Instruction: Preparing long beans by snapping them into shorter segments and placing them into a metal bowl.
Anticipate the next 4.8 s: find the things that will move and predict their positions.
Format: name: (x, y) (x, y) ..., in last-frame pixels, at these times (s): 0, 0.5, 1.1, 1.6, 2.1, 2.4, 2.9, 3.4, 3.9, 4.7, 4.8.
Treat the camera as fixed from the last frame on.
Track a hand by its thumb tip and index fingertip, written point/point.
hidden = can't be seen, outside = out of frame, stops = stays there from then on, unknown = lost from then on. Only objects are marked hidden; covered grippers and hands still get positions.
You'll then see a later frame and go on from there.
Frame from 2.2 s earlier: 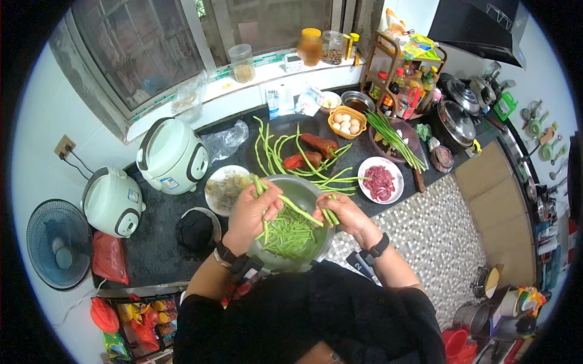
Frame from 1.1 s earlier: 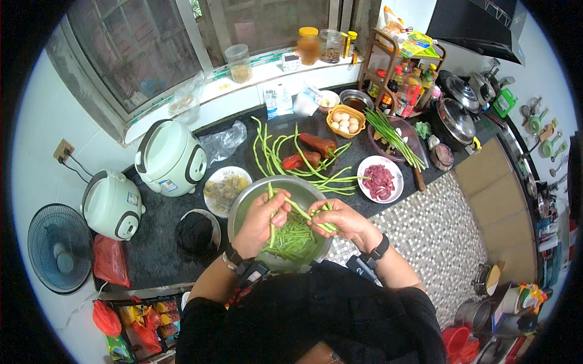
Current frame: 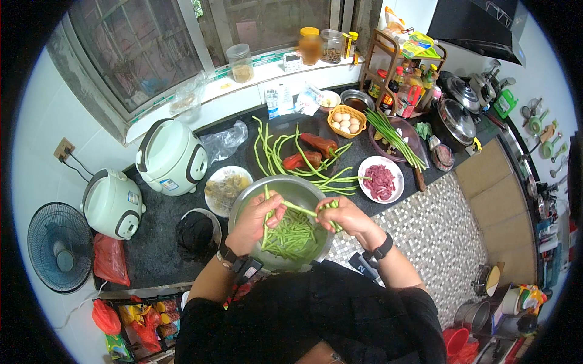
bunch of green long beans: (287, 204) (293, 212) (300, 220) (246, 228) (252, 238) (273, 219) hidden hidden hidden hidden hidden
bunch of green long beans: (319, 181) (319, 181) (319, 181) (319, 179) (314, 174) (290, 146) (292, 190) (286, 196) (289, 202) (294, 195) (295, 195)
left hand: (278, 196)/(284, 205) (288, 206)/(291, 211) (302, 218)/(302, 214) (248, 207)/(254, 213) (259, 217)/(262, 226) (284, 202)/(296, 198) (281, 179)/(285, 180) (273, 182)/(276, 182) (304, 217)/(305, 213) (310, 209)/(311, 204) (313, 210)/(314, 206)
right hand: (320, 215)/(317, 217) (315, 206)/(311, 205) (307, 213)/(307, 219) (331, 183)/(328, 175) (337, 172)/(338, 171) (318, 171)/(315, 176) (325, 210)/(312, 218) (319, 218)/(309, 226) (333, 199)/(329, 206) (321, 205)/(320, 210) (325, 202)/(323, 208)

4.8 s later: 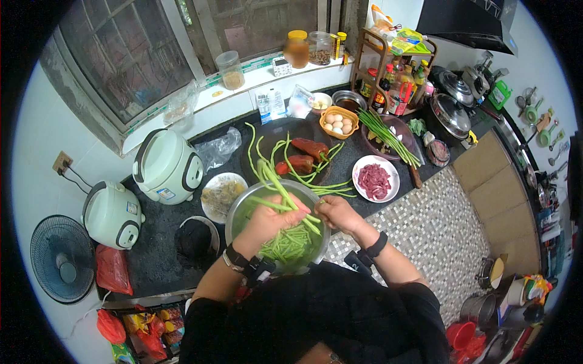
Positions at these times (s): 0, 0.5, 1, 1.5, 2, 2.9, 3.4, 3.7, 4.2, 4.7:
bunch of green long beans: (287, 198) (293, 199) (274, 193) (285, 201) (277, 195) (269, 196) (256, 200) (246, 203) (243, 202) (259, 218)
left hand: (305, 213)/(305, 209) (282, 193)/(292, 191) (304, 214)/(305, 206) (296, 211)/(299, 205) (259, 188)/(273, 186) (257, 187)/(268, 189) (255, 197)/(264, 196) (260, 207)/(267, 208) (254, 199)/(257, 196) (263, 219)/(264, 216)
right hand: (319, 204)/(317, 210) (316, 213)/(313, 219) (315, 214)/(314, 221) (322, 194)/(320, 202) (319, 219)/(317, 225) (329, 220)/(326, 224) (328, 214)/(322, 216) (326, 211)/(323, 215) (311, 214)/(309, 214) (311, 235)/(308, 241)

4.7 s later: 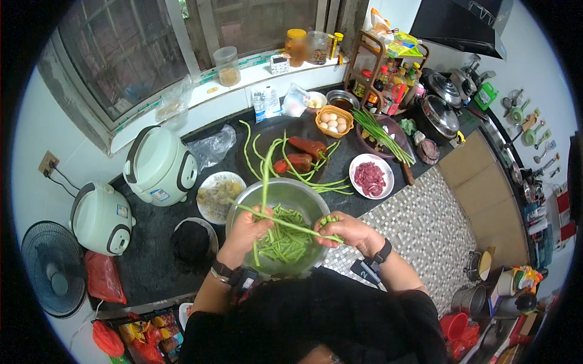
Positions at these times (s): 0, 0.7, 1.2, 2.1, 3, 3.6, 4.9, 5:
bunch of green long beans: (271, 217) (246, 220) (252, 209) (255, 218) (253, 209) (269, 205) (247, 218) (256, 211)
bunch of green long beans: (317, 186) (317, 186) (317, 186) (317, 186) (317, 186) (317, 186) (304, 172) (301, 167)
left hand: (271, 218)/(270, 215) (242, 213)/(245, 211) (249, 206)/(251, 203) (272, 212)/(274, 210) (280, 214)/(282, 214) (293, 223)/(290, 234) (266, 215)/(274, 214) (277, 209)/(283, 205)
right hand: (320, 232)/(317, 238) (311, 206)/(311, 213) (311, 219)/(307, 225) (309, 215)/(307, 220) (300, 219)/(292, 207) (301, 225)/(297, 224) (322, 173)/(324, 171) (318, 172)/(317, 176)

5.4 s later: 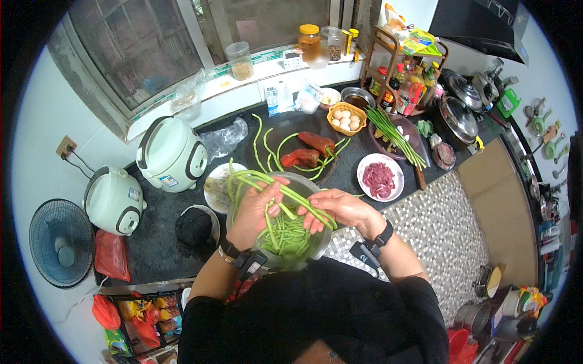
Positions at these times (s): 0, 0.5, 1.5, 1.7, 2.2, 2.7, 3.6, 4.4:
bunch of green long beans: (283, 190) (279, 191) (274, 196) (279, 199) (259, 203) (276, 196) (265, 201) (266, 202)
left hand: (275, 183)/(284, 182) (266, 184)/(274, 181) (265, 190)/(275, 190) (275, 192)/(283, 193) (279, 209)/(281, 203) (281, 198)/(286, 195) (271, 204)/(274, 199) (288, 207)/(289, 203)
right hand: (313, 200)/(302, 212) (316, 210)/(304, 215) (319, 193)/(313, 199) (311, 208)/(307, 216) (322, 195)/(323, 200) (311, 210)/(309, 221) (337, 183)/(333, 188) (310, 204)/(310, 208)

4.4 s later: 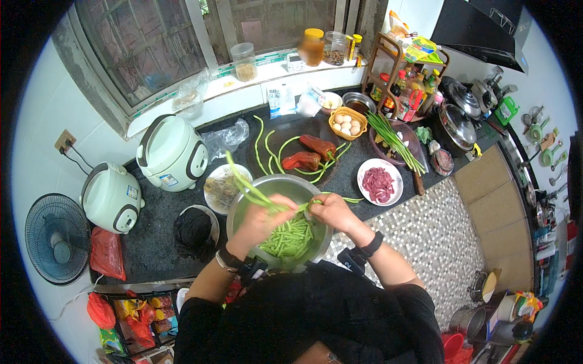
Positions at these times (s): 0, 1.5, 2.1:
bunch of green long beans: (268, 203) (253, 197) (277, 204)
left hand: (290, 208)/(291, 205) (251, 196)/(255, 193) (279, 201)/(284, 200)
right hand: (311, 206)/(311, 210) (334, 181)/(329, 186) (305, 199)/(301, 194)

